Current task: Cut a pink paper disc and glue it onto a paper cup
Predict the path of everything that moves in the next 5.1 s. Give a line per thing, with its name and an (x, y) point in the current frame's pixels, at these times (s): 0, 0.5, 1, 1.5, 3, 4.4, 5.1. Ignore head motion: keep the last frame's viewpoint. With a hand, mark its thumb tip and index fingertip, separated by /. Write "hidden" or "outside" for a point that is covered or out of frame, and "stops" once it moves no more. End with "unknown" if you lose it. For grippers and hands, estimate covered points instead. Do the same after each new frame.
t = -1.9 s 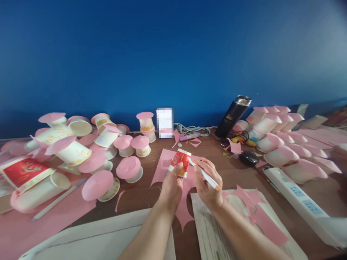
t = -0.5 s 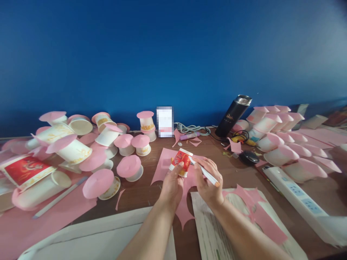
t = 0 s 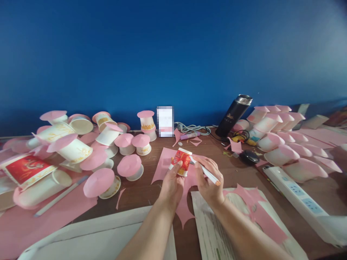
left hand: (182, 161)/(180, 156) (181, 161)/(180, 155) (180, 160)/(180, 155) (180, 160)/(181, 157) (188, 165)/(188, 159) (187, 163)/(185, 157) (189, 165)/(188, 159)
right hand: (198, 165)/(194, 160) (198, 166)/(193, 160) (197, 166)/(192, 162) (195, 167)/(191, 164) (192, 169)/(188, 163) (197, 168)/(193, 161) (191, 169)/(187, 163)

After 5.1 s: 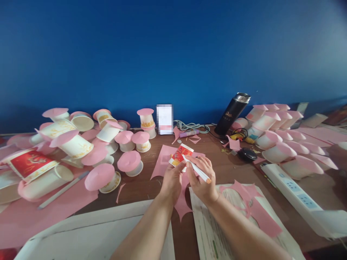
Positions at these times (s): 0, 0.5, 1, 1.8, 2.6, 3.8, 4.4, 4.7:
white craft knife with orange end: (199, 171) (200, 171) (199, 170) (205, 169) stops

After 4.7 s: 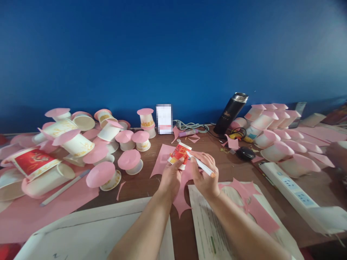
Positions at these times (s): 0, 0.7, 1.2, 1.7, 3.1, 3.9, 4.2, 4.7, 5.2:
white craft knife with orange end: (204, 167) (201, 159) (199, 159) (208, 173) (205, 171) (206, 170) (205, 170) (204, 170) (202, 170)
left hand: (184, 157)/(182, 152) (180, 157)/(180, 154) (186, 157)/(189, 153) (182, 157)/(182, 154) (188, 161)/(187, 154) (188, 161)/(188, 155) (187, 160)/(187, 155) (186, 160)/(186, 155) (185, 161)/(187, 158)
right hand: (193, 159)/(190, 154) (194, 153)/(193, 146) (191, 154)/(192, 147) (196, 163)/(193, 158) (196, 163)/(192, 160) (196, 162)/(193, 159) (194, 162)/(192, 160) (193, 162)/(190, 162) (191, 163)/(189, 163)

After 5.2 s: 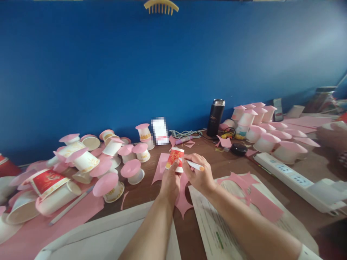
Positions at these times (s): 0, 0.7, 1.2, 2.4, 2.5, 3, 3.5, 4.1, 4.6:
left hand: (179, 159)/(181, 158) (178, 159)/(178, 156) (180, 160)/(178, 158) (176, 160)/(175, 158) stops

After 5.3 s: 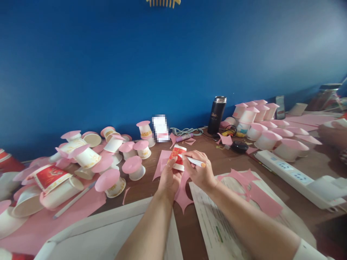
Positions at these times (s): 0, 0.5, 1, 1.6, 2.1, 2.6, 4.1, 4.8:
white craft knife with orange end: (196, 162) (197, 161) (201, 159) (201, 159) (199, 159) (198, 160) (199, 159) (201, 158)
right hand: (185, 157)/(182, 158) (185, 157)/(184, 158) (189, 154)/(187, 154) (189, 154)/(187, 153) (187, 155)/(186, 156) (187, 156)/(186, 158) (187, 156)/(186, 156) (191, 153)/(188, 152)

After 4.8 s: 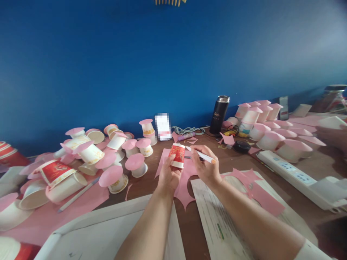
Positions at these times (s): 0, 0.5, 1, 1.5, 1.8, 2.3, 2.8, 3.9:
red printed paper cup: (177, 155) (175, 152) (179, 150) (183, 149) (183, 148) (182, 144) (183, 146) (182, 147)
white craft knife with orange end: (204, 156) (201, 154) (196, 153) (196, 155) (196, 155) (195, 152) (199, 157) (200, 155)
right hand: (193, 151)/(190, 150) (192, 149)/(190, 145) (187, 148)/(188, 148) (186, 151)/(184, 149) (187, 149)/(185, 148) (188, 149)/(188, 146) (189, 155)/(183, 151) (190, 153)/(187, 154)

